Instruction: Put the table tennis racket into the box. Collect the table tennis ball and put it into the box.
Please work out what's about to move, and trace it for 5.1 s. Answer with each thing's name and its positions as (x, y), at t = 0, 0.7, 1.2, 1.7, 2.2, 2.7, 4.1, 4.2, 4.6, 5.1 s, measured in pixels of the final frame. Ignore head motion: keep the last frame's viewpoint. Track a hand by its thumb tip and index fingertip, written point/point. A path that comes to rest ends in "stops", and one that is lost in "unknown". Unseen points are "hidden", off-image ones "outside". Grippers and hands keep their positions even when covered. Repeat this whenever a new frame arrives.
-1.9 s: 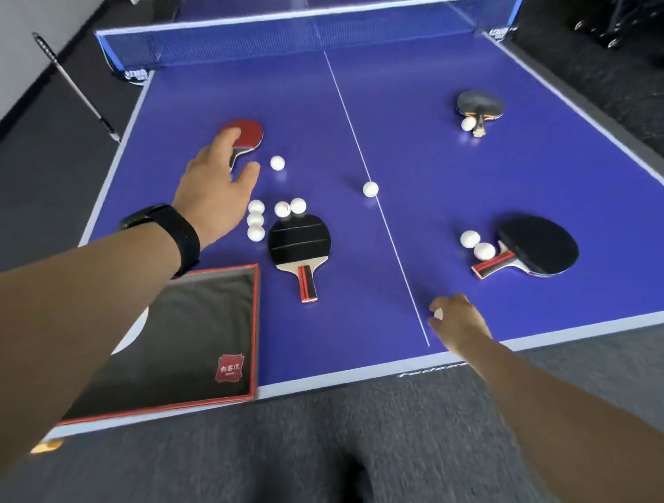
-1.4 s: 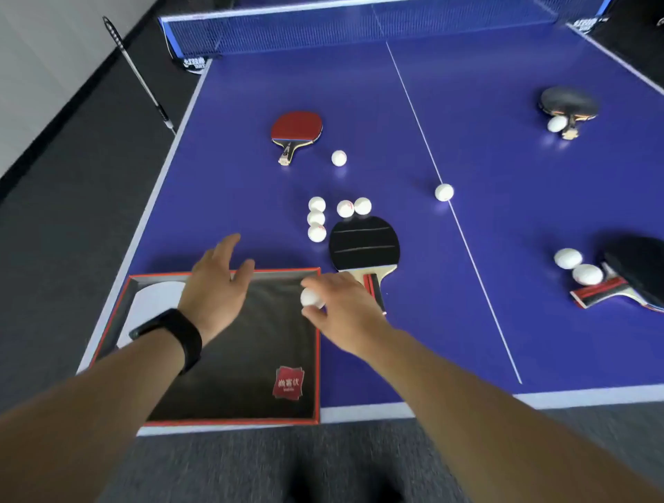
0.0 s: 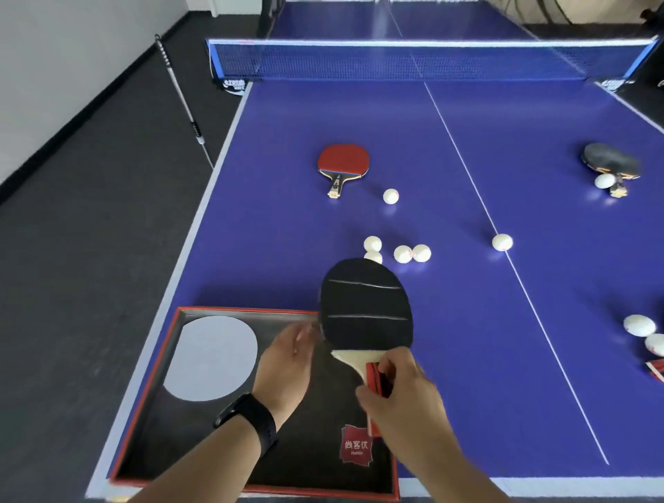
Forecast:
black racket with striped rubber: (365, 316) (208, 371) (211, 356) (212, 363) stops
white ball: hidden hidden hidden (356, 347) (371, 373) stops
white ball: (403, 254) (403, 254) (403, 254) (403, 254) (403, 254) (409, 296) (326, 324) stops
white ball: (421, 253) (421, 253) (421, 253) (421, 253) (421, 253) (421, 253) (421, 253) (421, 253) (421, 253) (389, 272)
white ball: (639, 326) (639, 326) (639, 326) (639, 326) (639, 326) (540, 286) (343, 334) stops
white ball: (375, 275) (375, 275) (375, 275) (375, 275) (375, 275) (375, 275) (375, 275) (375, 275) (378, 275) (322, 314)
left hand: (311, 328)/(321, 327) (195, 383)/(183, 355) (240, 397)/(235, 377) (348, 354)/(351, 326) (433, 313)/(411, 280) (429, 296)/(414, 281) (357, 349)/(331, 308) (359, 339)/(325, 301) (392, 287)/(379, 268) (338, 312)/(326, 298)
right hand: (360, 386)/(378, 376) (254, 422)/(248, 401) (367, 372)/(357, 347) (451, 336)/(446, 302) (629, 338)/(655, 310) (534, 292)/(536, 278) (471, 239)/(480, 221) (476, 241)/(486, 220) (466, 249)/(460, 231) (391, 280)/(390, 264)

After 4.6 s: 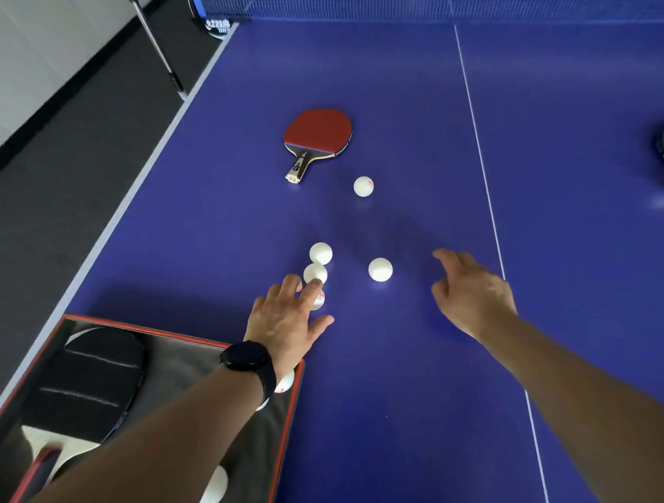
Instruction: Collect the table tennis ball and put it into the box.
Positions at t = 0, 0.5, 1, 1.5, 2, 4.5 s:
white ball: (380, 270) (309, 310) (201, 500) (231, 478) hidden hidden
white ball: (315, 299) (207, 359) (194, 418) (211, 430) (227, 424) hidden
white ball: (363, 187) (363, 187) (363, 187) (363, 187) (363, 187) (284, 216)
left hand: (327, 320)/(316, 291) (221, 364)/(216, 338) (176, 429)/(202, 384) (213, 441)/(222, 383) (246, 412)/(249, 362) (310, 210)/(292, 199)
right hand: (443, 274)/(441, 246) (305, 323)/(315, 297) outside/(204, 474) (235, 481)/(227, 433) (300, 277)/(312, 232) (557, 184)/(565, 168)

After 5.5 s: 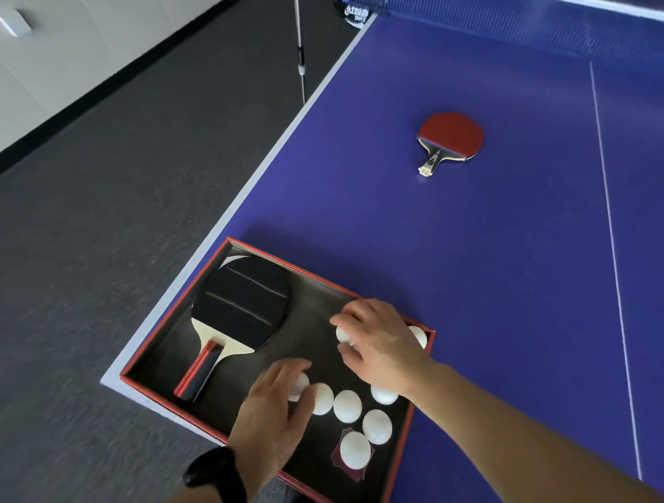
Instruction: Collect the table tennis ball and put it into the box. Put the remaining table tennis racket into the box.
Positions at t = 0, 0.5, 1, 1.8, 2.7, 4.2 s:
red racket: (450, 139) (450, 139) (450, 139) (403, 165) (241, 302) hidden
white ball: (345, 333) (360, 359) stops
left hand: (318, 385)/(313, 360) (360, 373)/(353, 338) (435, 163)/(422, 154) (388, 197)/(381, 192) (206, 308)/(195, 290) outside
right hand: (343, 344)/(338, 323) (406, 257)/(408, 226) (482, 178)/(493, 153) (443, 153)/(457, 140) (258, 273)/(257, 241) outside

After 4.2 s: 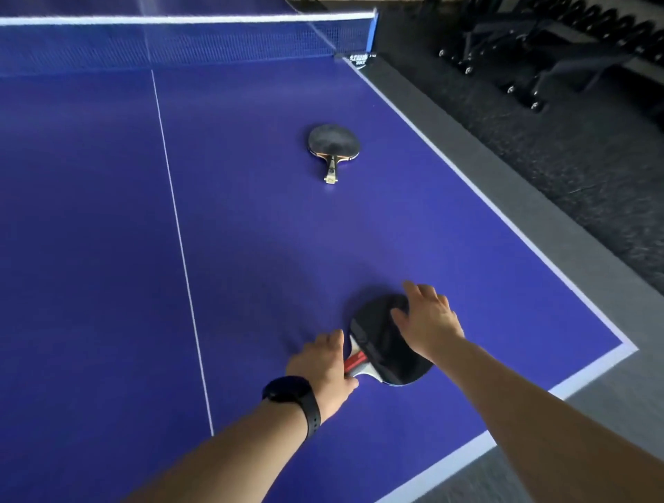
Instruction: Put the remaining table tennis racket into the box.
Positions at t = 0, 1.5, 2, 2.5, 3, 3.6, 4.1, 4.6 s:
black racket with red handle: (389, 340) outside outside hidden hidden hidden outside outside
worn gray-black racket: (333, 146) (333, 146) (333, 146) (333, 146) (333, 144) (161, 149) outside outside
left hand: (356, 374)/(340, 334) outside outside (11, 294)/outside (197, 208)/(186, 203) (84, 148)/(106, 172) outside outside
right hand: (396, 308)/(406, 283) outside outside (175, 223)/(181, 194) (308, 182)/(315, 162) (170, 176)/(162, 175) outside outside

